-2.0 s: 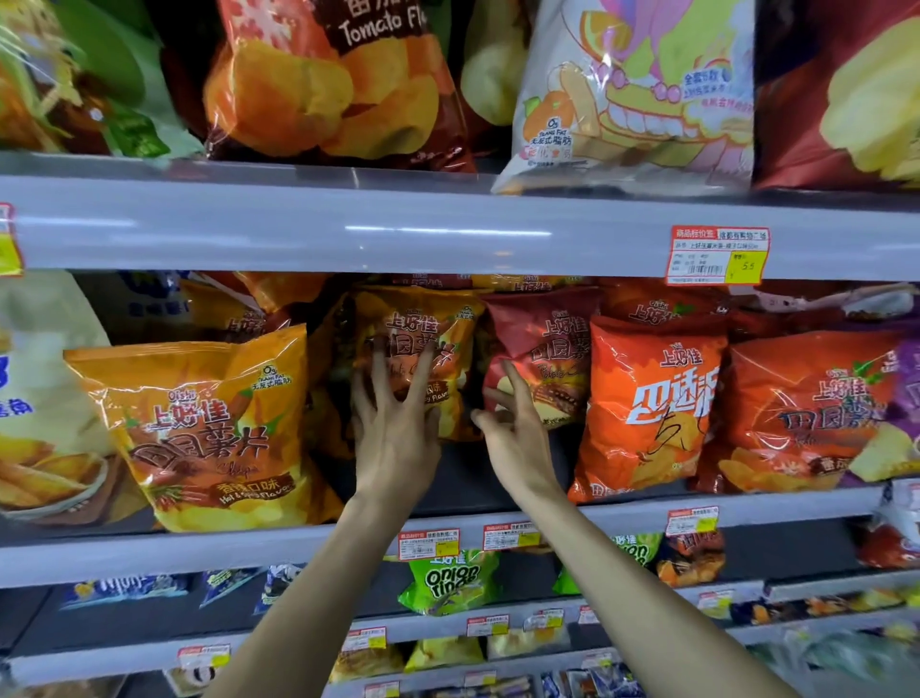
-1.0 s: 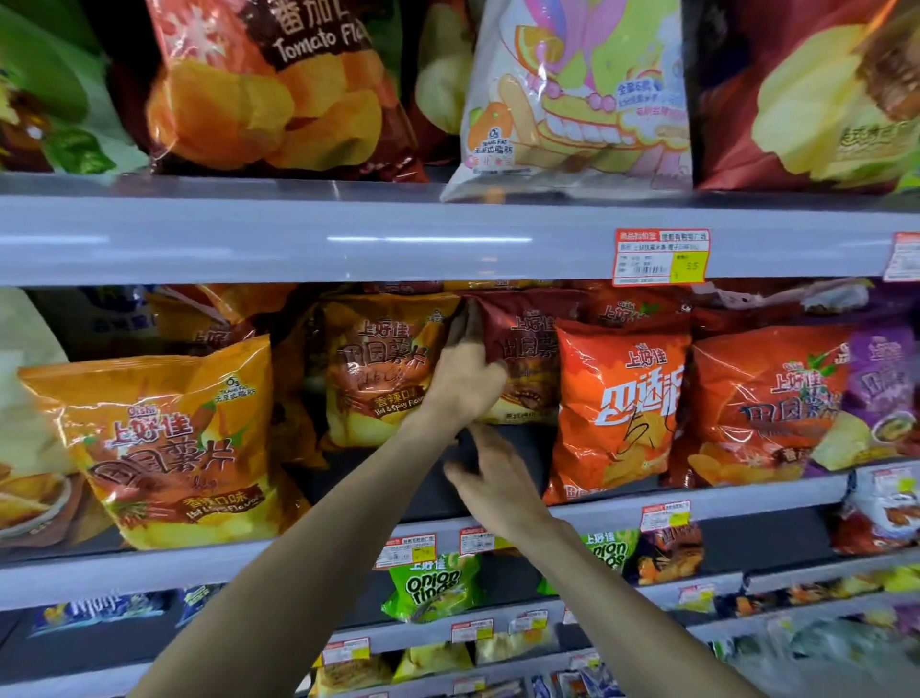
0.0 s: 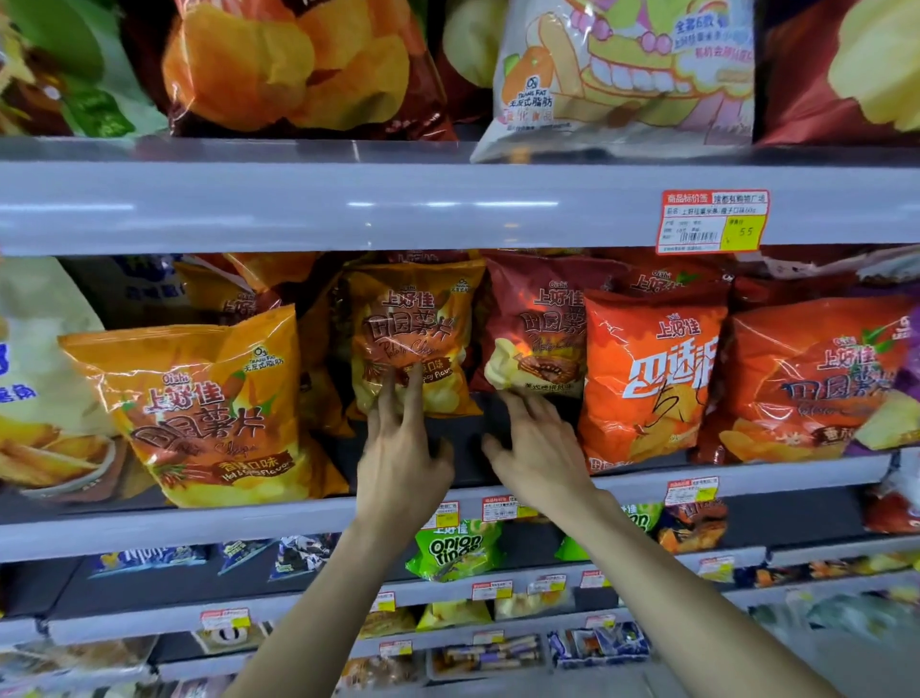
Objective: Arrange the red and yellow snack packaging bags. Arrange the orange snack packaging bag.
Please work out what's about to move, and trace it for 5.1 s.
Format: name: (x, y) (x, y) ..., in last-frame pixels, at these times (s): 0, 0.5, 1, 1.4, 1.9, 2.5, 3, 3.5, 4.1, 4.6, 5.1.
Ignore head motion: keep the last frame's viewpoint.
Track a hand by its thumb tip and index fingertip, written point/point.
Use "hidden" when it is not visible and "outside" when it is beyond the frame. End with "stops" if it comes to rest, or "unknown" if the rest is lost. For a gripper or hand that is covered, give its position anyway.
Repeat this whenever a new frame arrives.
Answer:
orange snack bag marked 5.5: (650, 379) (650, 379) (650, 379) (650, 379) (646, 379) (584, 388) (607, 412) (859, 408) (864, 365) (845, 371) (839, 374)
red-orange tomato chip bag: (808, 380) (808, 380) (808, 380) (808, 380) (803, 378) (732, 380) (679, 375) (659, 374) stops
left hand: (441, 439)/(416, 361) (479, 468)/(475, 429) (663, 504)/(643, 465) (669, 460)/(642, 429) (699, 413)/(606, 364) (641, 439)/(552, 383) (671, 473)/(550, 404) (893, 473)/(785, 397) (888, 407)/(786, 354) (828, 432)/(768, 378) (795, 438)/(755, 380)
right hand: (486, 434)/(504, 387) (519, 479)/(518, 436) (776, 467)/(752, 436) (853, 482)/(838, 449) (813, 431)/(843, 377) (745, 432)/(749, 384) (699, 425)/(707, 373) (916, 475)/(896, 415) (869, 426)/(894, 365) (839, 431)/(891, 371) (839, 444)/(863, 383)

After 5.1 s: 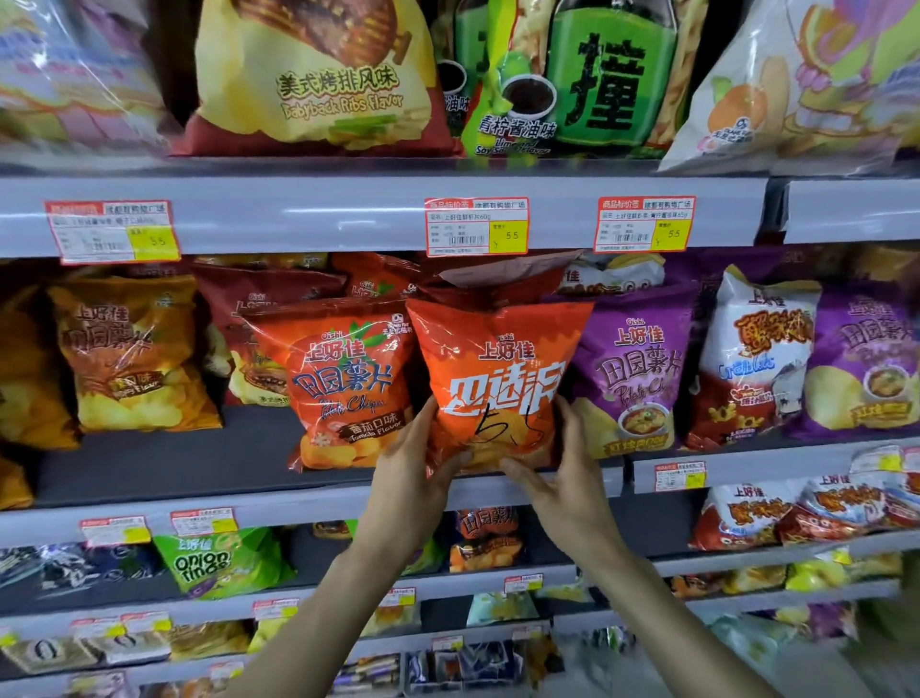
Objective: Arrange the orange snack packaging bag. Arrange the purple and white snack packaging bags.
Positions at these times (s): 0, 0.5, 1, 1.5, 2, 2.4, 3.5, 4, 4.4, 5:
purple potato chip bag: (630, 371) (630, 371) (630, 371) (630, 371) (630, 368) (640, 363) (711, 430) (622, 490) (659, 522) (763, 448)
white crab snack bag: (752, 357) (752, 357) (752, 357) (752, 357) (752, 357) (754, 357) (767, 360) (660, 359) (643, 361) (699, 368)
left hand: (468, 450)/(441, 390) (434, 494)/(426, 438) (552, 537)/(548, 506) (687, 486)/(656, 434) (655, 432)/(585, 365) (712, 400)/(589, 346) (770, 451)/(618, 436) (668, 516)/(535, 497) (713, 545)/(549, 504) (791, 505)/(691, 428)
right hand: (500, 456)/(549, 393) (519, 473)/(561, 424) (632, 549)/(640, 529) (845, 523)/(814, 498) (786, 419)/(805, 384) (770, 401)/(786, 370) (774, 401)/(775, 370) (667, 409)/(681, 364) (655, 409)/(652, 375) (782, 443)/(757, 413)

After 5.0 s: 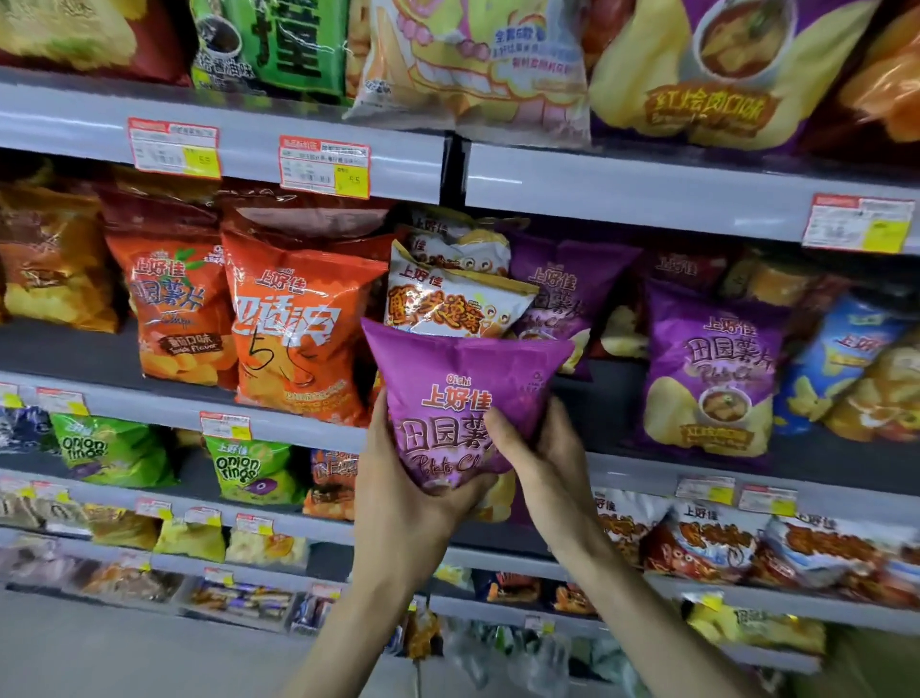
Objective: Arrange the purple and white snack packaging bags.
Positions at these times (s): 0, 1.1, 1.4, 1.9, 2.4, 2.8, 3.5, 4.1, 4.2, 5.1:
purple potato chip bag: (460, 413) (574, 353) (575, 356) (566, 351) (560, 353) (568, 348) stops
left hand: (501, 481)/(412, 385) (577, 415)/(519, 323) (557, 418)/(511, 339) (546, 414)/(511, 352) (529, 422)/(497, 364) (543, 447)/(526, 404) (504, 445)/(487, 416) (332, 429)/(241, 337) (331, 421)/(240, 332) (334, 397)/(229, 333)
right hand: (490, 415)/(502, 390) (620, 321)/(630, 320) (607, 367)/(615, 360) (592, 368)/(593, 366) (579, 400)/(578, 394) (626, 435)/(625, 404) (603, 458)/(586, 426) (327, 417)/(340, 358) (322, 410)/(334, 346) (361, 397)/(346, 347)

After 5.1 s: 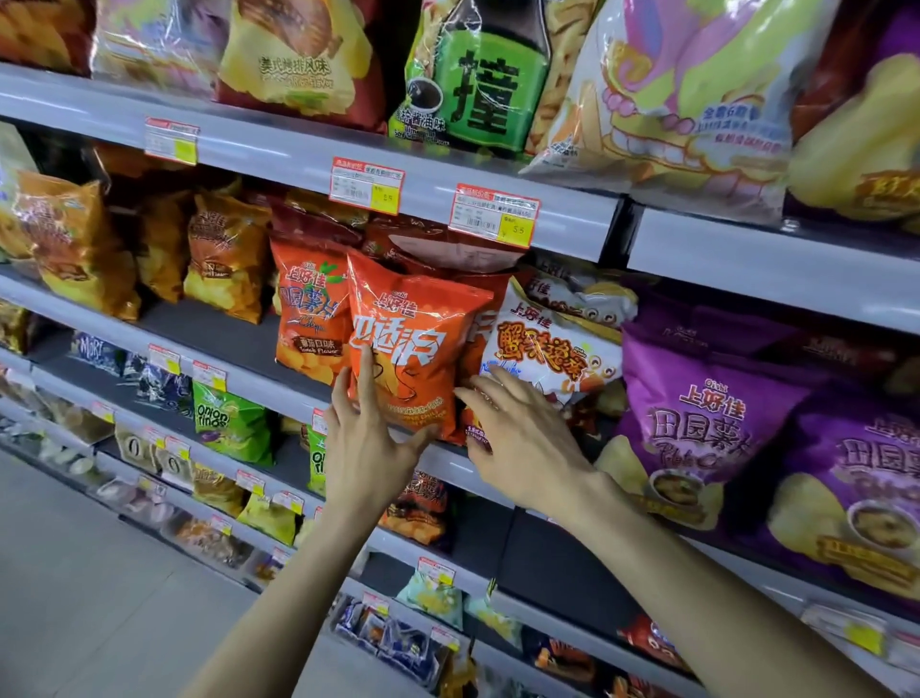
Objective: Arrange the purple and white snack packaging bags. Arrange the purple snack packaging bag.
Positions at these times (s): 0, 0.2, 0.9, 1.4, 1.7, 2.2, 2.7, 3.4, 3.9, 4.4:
purple potato chip bag: (851, 489) (851, 489) (851, 489) (851, 489) (851, 479) outside outside outside outside outside
left hand: (441, 423)/(364, 346) (421, 439)/(374, 362) (685, 541)/(670, 487) (865, 541)/(792, 464) (882, 504)/(804, 470) outside unknown
right hand: (468, 429)/(461, 377) (475, 450)/(473, 403) (727, 575)/(709, 524) outside (914, 537)/outside outside unknown

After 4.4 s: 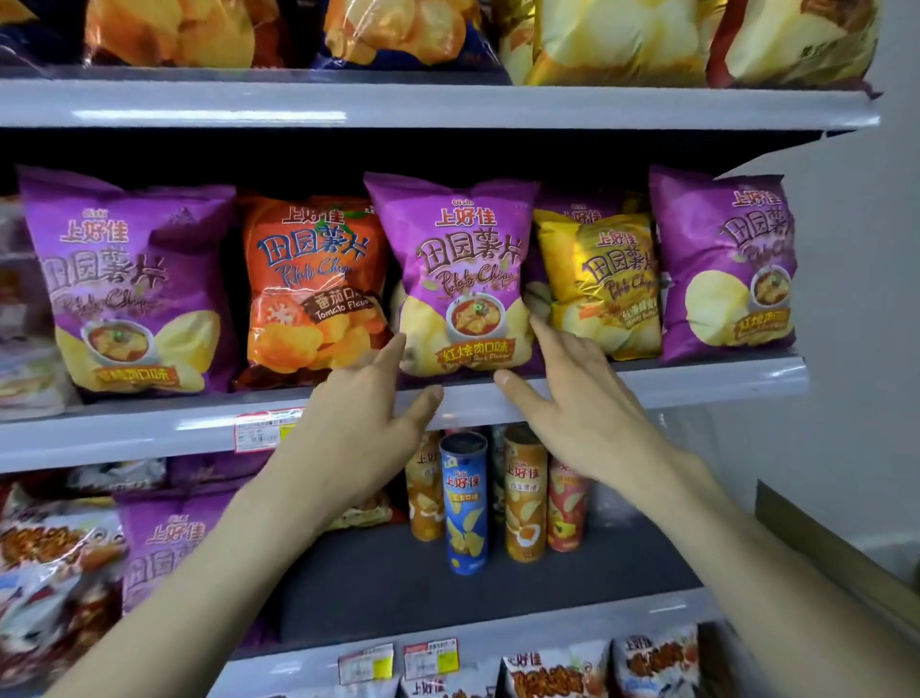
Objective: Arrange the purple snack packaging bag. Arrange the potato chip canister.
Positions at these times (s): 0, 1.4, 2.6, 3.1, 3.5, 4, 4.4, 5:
blue chip canister: (464, 501) (464, 501) (443, 492) (361, 513) stops
golden orange chip canister: (525, 494) (525, 494) (503, 483) (435, 493) (427, 494) stops
red chip canister: (566, 504) (565, 477) (570, 473) (570, 473) (570, 473) (570, 473) (555, 478) (466, 484)
left hand: (437, 384)/(416, 342) (494, 568)/(483, 539) (470, 527)/(437, 517) (389, 548)/(352, 539) (393, 548)/(350, 534) (390, 551)/(345, 543) stops
right hand: (503, 367)/(532, 304) (556, 529)/(573, 503) (501, 537)/(524, 500) (430, 541)/(451, 507) (440, 542)/(459, 504) (560, 516)/(600, 491) (537, 526)/(566, 500) (458, 535)/(481, 489)

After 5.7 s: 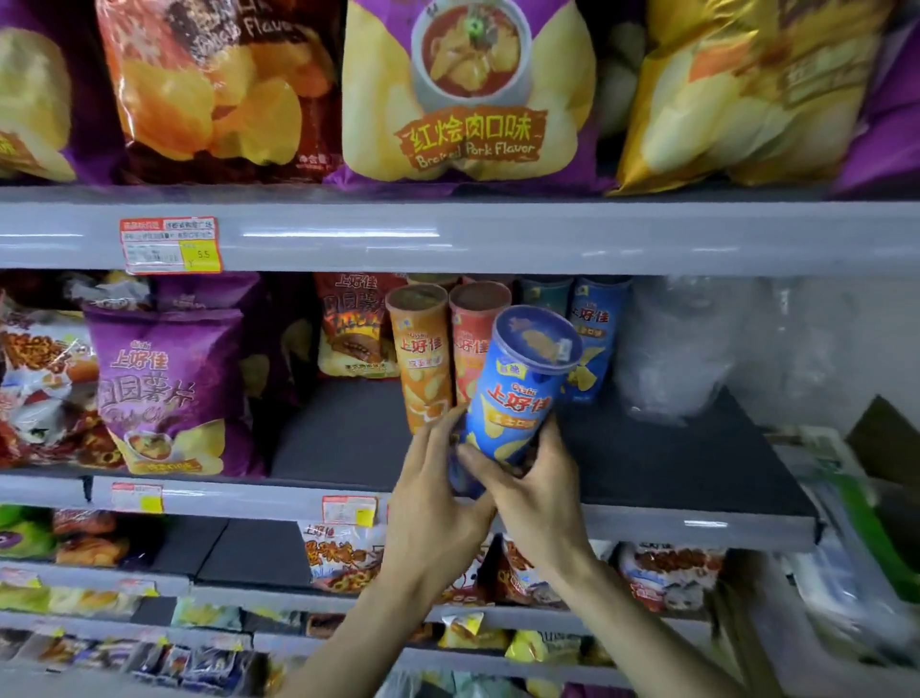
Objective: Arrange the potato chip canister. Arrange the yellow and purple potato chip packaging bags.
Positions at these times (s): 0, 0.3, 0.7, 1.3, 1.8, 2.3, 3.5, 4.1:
blue chip canister: (513, 396) (615, 389) (597, 363) stops
golden orange chip canister: (423, 357) (423, 357) (421, 353) (421, 352) (423, 359) (434, 381) stops
red chip canister: (476, 338) (476, 338) (485, 358) (480, 355) (485, 364) stops
yellow honey butter chip bag: (747, 89) (747, 89) (747, 89) (747, 89) (747, 89) (747, 89) (732, 33) outside
purple potato chip bag: (885, 115) (885, 115) (885, 115) (885, 115) (885, 115) (885, 115) outside outside
left hand: (505, 475)/(469, 408) (452, 413)/(406, 372) (494, 415)/(394, 365) (493, 412)/(390, 363) (465, 443)/(403, 396) (532, 475)/(522, 445) outside outside
right hand: (464, 456)/(497, 411) (566, 424)/(595, 408) (569, 402)/(594, 378) (569, 414)/(600, 381) (573, 437)/(593, 418) (589, 479)/(602, 458) outside outside

